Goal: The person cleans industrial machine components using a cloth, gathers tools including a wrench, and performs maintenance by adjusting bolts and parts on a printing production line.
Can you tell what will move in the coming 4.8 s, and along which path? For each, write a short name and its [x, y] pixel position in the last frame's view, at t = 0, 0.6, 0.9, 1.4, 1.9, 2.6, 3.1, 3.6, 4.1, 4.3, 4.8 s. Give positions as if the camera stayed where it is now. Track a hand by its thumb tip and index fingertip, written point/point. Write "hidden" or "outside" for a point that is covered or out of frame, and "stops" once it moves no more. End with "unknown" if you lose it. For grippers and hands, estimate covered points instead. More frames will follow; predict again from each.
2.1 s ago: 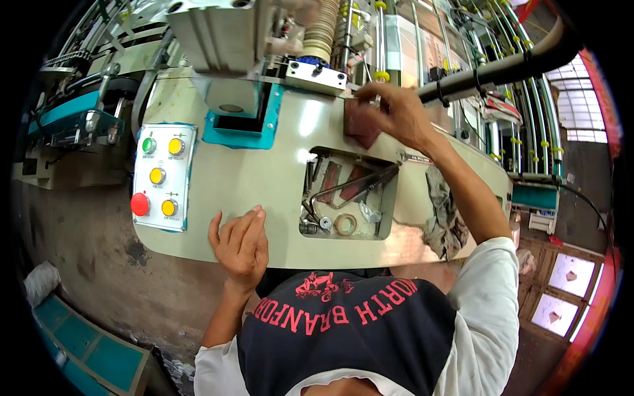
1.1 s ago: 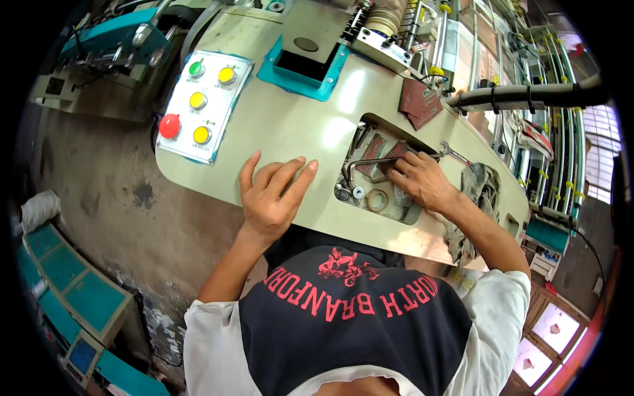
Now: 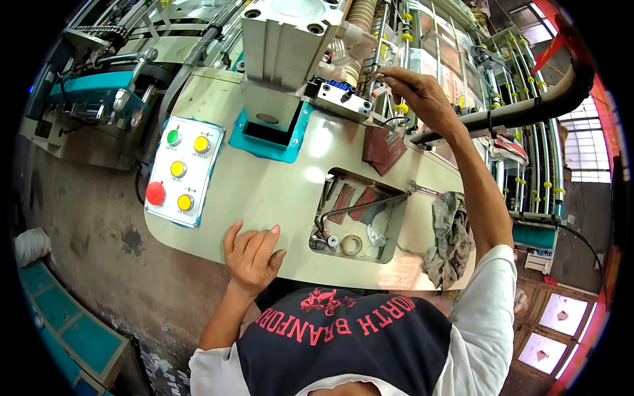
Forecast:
long dark L-shaped hex key: [388, 79] [378, 86] [381, 82] [373, 95] [317, 129] [362, 94] [396, 89] [398, 84] [393, 86] stops
left hand: [284, 247]/[274, 227] [278, 246]/[271, 227] [276, 245]/[269, 226] [276, 243]/[270, 225] [278, 242]/[275, 225] [273, 239]/[273, 223] [267, 237]/[272, 224] stops
right hand: [389, 83]/[378, 73] [372, 88]/[362, 80] [371, 88]/[359, 80] [362, 90]/[364, 98] [345, 89]/[325, 93] [353, 80]/[345, 90] [348, 90]/[347, 86] [353, 87]/[348, 84] [352, 82]/[350, 84] [351, 84]/[349, 86] [354, 92]/[351, 84]

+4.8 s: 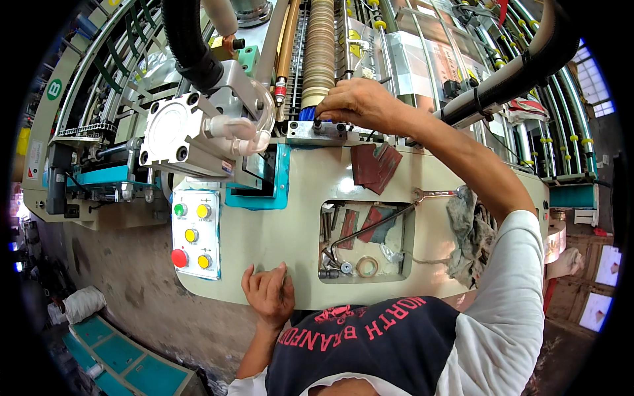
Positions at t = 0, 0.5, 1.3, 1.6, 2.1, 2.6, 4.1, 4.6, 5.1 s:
long dark L-shaped hex key: [353, 96] [343, 101] [315, 150] [295, 164] [352, 109] [351, 101] [354, 109] [349, 96] [332, 141]
right hand: [322, 118]/[319, 109] [322, 117]/[322, 110] [323, 141]/[310, 150] [301, 136]/[291, 150] [347, 112]/[338, 105] [348, 102]/[337, 99] [348, 107]/[351, 111] [344, 102]/[345, 103] [332, 139]/[324, 153]

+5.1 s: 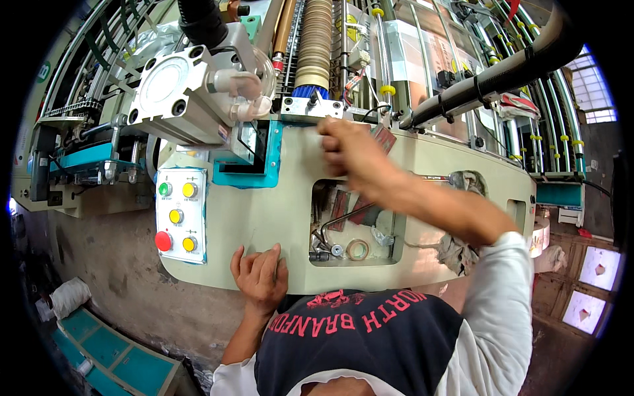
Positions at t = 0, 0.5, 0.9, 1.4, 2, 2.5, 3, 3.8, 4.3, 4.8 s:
long dark L-shaped hex key: [328, 119] [338, 99] [351, 91] [347, 79] [292, 144] [352, 96] [351, 79] [353, 82] [293, 136] [292, 155]
right hand: [328, 117]/[318, 132] [331, 95]/[326, 106] [347, 89]/[349, 95] [342, 79]/[347, 86] [299, 111]/[286, 122] [348, 94]/[343, 95] [344, 81]/[341, 90] [346, 85]/[349, 96] [295, 109]/[284, 118] [296, 110]/[284, 128]

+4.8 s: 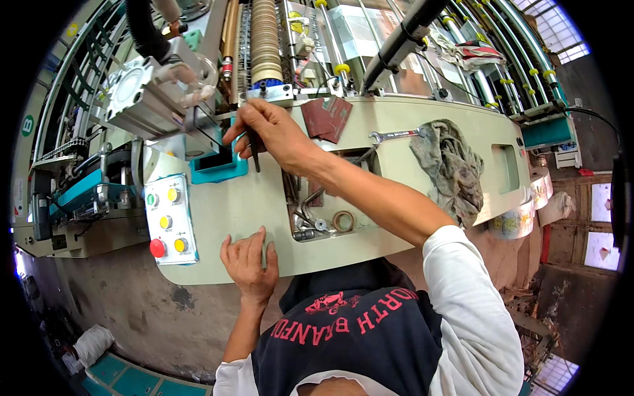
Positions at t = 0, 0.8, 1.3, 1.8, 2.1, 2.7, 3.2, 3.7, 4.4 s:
long dark L-shaped hex key: [252, 139] [346, 171] stops
left hand: [265, 243]/[262, 227] [244, 219]/[236, 203] [250, 221]/[237, 204] [251, 223]/[238, 205] [252, 229]/[237, 210] [240, 222]/[222, 208] [241, 237]/[222, 225] stops
right hand: [248, 100]/[241, 119] [383, 56]/[384, 54] [305, 61]/[301, 46] [306, 50]/[305, 48] [309, 56]/[309, 57] [306, 31]/[306, 33] [286, 17]/[287, 6] [291, 15]/[289, 18] [288, 18]/[289, 19]

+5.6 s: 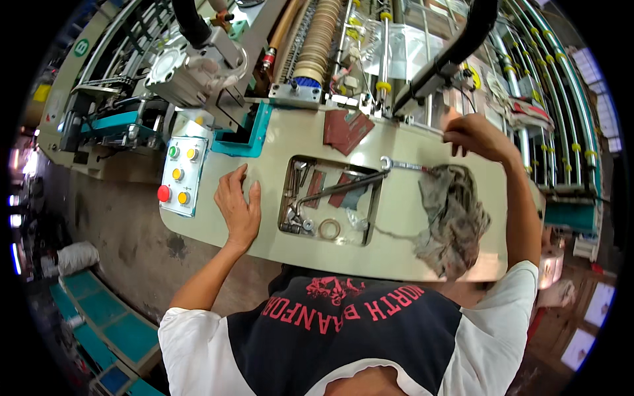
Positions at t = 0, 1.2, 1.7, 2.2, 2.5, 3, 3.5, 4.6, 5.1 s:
left hand: [255, 185]/[244, 168] [193, 178]/[176, 153] [191, 178]/[177, 153] [188, 172]/[176, 150] [186, 203]/[171, 182] [173, 212]/[164, 191] [171, 213]/[165, 192] [195, 200]/[182, 183] [209, 186]/[199, 163]
right hand: [445, 136]/[449, 143] [389, 214]/[378, 202] [386, 215]/[379, 203] [385, 211]/[381, 201] [382, 211]/[379, 201] [377, 209]/[375, 201] [376, 210]/[374, 201] [392, 207]/[386, 198] [392, 212]/[386, 203]

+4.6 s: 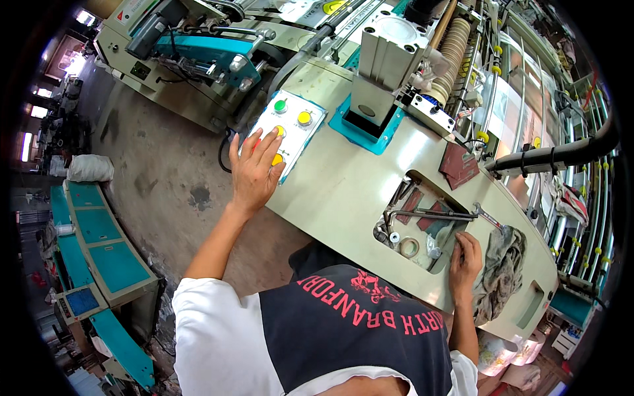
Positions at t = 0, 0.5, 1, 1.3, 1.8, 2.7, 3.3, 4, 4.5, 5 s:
left hand: [286, 161]/[278, 137] [306, 154]/[306, 126] [295, 138]/[297, 113] [303, 143]/[305, 119] [309, 144]/[312, 118] [294, 132]/[297, 115] [297, 128]/[301, 114] [296, 125]/[302, 112] [295, 126]/[302, 113] [297, 123]/[306, 109]
right hand: [459, 245]/[460, 235] [457, 249]/[457, 239] [448, 245]/[452, 236] [451, 249]/[454, 239] [455, 250]/[458, 240] [444, 245]/[448, 236] [444, 244]/[449, 236] [444, 244]/[449, 236] stops

